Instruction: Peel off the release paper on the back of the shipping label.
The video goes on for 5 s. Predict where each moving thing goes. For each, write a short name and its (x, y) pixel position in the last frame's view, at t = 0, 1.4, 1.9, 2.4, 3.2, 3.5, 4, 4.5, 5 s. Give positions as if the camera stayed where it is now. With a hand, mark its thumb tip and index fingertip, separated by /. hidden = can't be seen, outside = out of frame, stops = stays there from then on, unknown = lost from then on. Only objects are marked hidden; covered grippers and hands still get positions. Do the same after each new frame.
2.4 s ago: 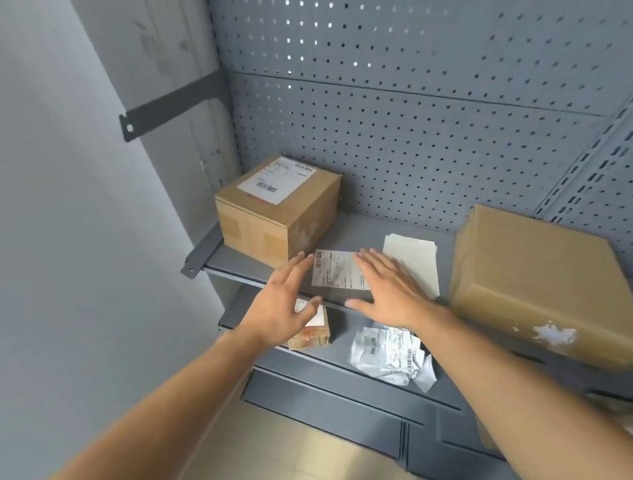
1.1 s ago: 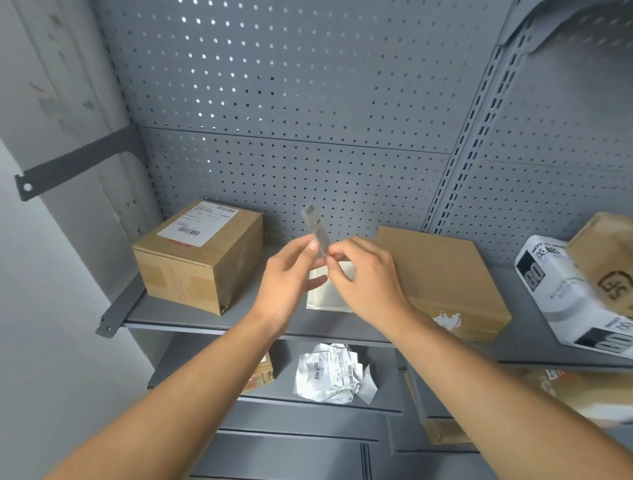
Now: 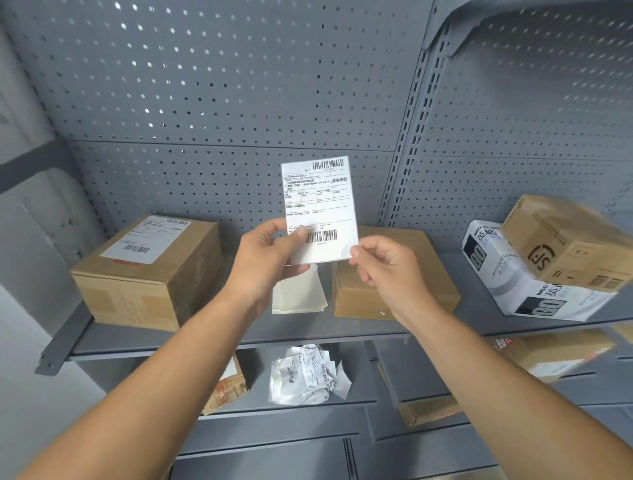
white printed shipping label: (319, 209) (310, 201) (314, 205) (322, 223) (351, 241) (348, 237) (327, 251) (312, 238) (303, 240)
translucent release paper: hidden hidden hidden hidden hidden hidden (345, 255) (349, 241) (361, 244)
left hand: (303, 231)/(304, 227) (298, 235)/(297, 226) (303, 240)/(301, 230) (310, 250)/(297, 223) (336, 261)/(334, 261) (322, 257)/(319, 267) (303, 248)/(302, 253) (279, 234)/(279, 240) (259, 226)/(261, 233)
right hand: (354, 251)/(350, 252) (359, 256)/(356, 260) (359, 257)/(358, 261) (357, 254)/(355, 257) (337, 262)/(341, 265) (342, 272)/(341, 270) (358, 266)/(359, 266) (380, 257)/(377, 257) (402, 257)/(396, 251)

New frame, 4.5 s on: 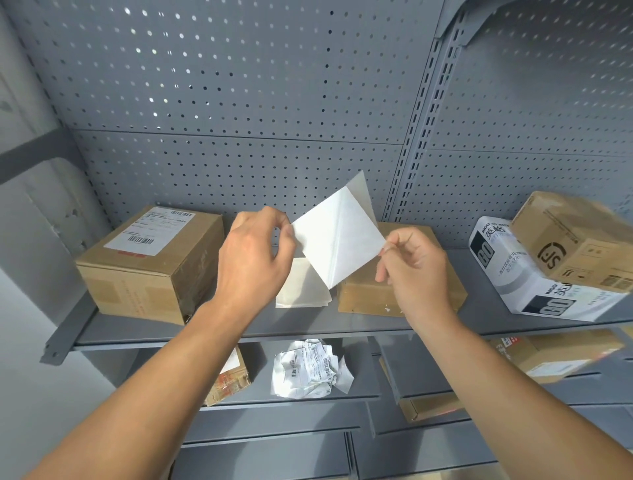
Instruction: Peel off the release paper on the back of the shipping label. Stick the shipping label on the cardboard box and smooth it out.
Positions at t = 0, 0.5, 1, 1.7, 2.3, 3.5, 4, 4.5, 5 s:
white printed shipping label: (318, 233) (309, 234) (303, 237) (286, 220) (325, 215) (393, 207) (377, 215) (400, 198) (403, 212)
translucent release paper: (357, 236) (369, 240) (371, 240) (369, 224) (443, 210) (480, 225) stops
left hand: (284, 228)/(285, 234) (265, 219)/(267, 226) (255, 219)/(255, 225) (230, 220)/(236, 228) (271, 218)/(275, 223) (353, 208)/(357, 212) (355, 210)/(354, 215) (342, 203)/(342, 200) (373, 225)/(378, 219)
right hand: (387, 252)/(385, 253) (410, 254)/(404, 247) (416, 252)/(415, 251) (427, 249)/(422, 246) (454, 255)/(448, 249) (470, 216)/(462, 202) (404, 207)/(384, 200) (425, 195)/(408, 192) (441, 199)/(423, 200)

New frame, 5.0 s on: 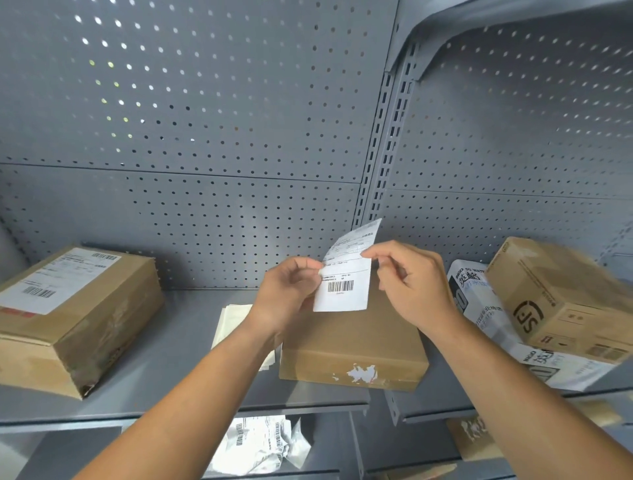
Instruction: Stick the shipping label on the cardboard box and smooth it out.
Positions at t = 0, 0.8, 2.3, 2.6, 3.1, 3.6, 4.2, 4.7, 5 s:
white printed shipping label: (347, 267) (349, 287) (350, 299) (350, 301) (350, 300) (345, 308) stops
left hand: (316, 279)/(321, 272) (329, 305)/(329, 291) (328, 320)/(327, 302) (328, 322)/(329, 302) (328, 321)/(328, 303) (333, 316)/(311, 282) (315, 323)/(317, 284) (338, 318)/(319, 287) (318, 319)/(321, 288)
right hand: (387, 255)/(369, 255) (367, 301)/(368, 290) (367, 318)/(370, 305) (368, 319)/(370, 307) (369, 321)/(371, 307) (362, 309)/(385, 285) (374, 317)/(381, 296) (360, 321)/(380, 297) (376, 316)/(380, 298)

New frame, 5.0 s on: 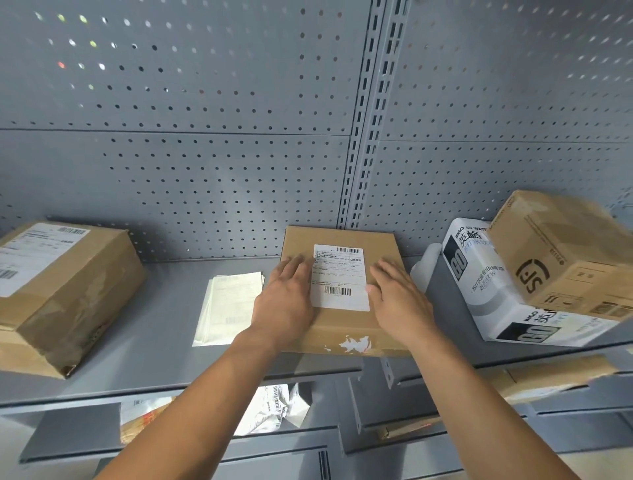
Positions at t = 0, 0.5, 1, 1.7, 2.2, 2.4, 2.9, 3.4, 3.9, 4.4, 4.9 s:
left hand: (308, 287)/(310, 255) (336, 274)/(305, 253) (305, 266)/(303, 252) (303, 274)/(307, 259) (330, 262)/(308, 251) (304, 266)/(307, 250) (331, 261)/(308, 248) (298, 272)/(311, 245) (338, 250)/(304, 240) (294, 253)/(298, 237) (326, 244)/(297, 239)
right hand: (369, 282)/(373, 262) (338, 276)/(368, 266) (362, 270)/(370, 263) (371, 276)/(369, 265) (350, 265)/(370, 256) (368, 265)/(370, 252) (342, 266)/(369, 253) (370, 263)/(379, 257) (342, 250)/(383, 250) (360, 244)/(380, 241) (346, 248)/(373, 242)

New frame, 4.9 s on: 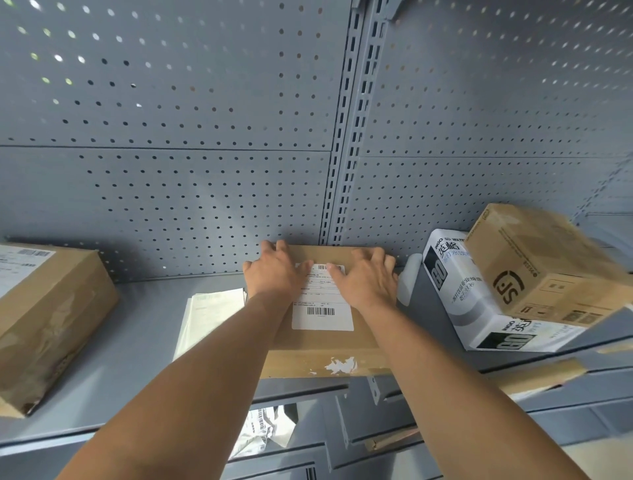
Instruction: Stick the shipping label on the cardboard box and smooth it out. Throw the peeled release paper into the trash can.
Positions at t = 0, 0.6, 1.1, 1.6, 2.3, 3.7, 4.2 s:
translucent release paper: (408, 277) (408, 277) (415, 272) (420, 268) (428, 307) outside outside
left hand: (309, 260)/(280, 254) (273, 263)/(282, 247) (292, 244)/(284, 231) (258, 261)/(255, 258) (281, 258)/(293, 254) outside outside
right hand: (329, 263)/(356, 256) (364, 277)/(353, 254) (386, 271)/(397, 258) (395, 294)/(395, 276) (438, 321)/(457, 285) outside outside

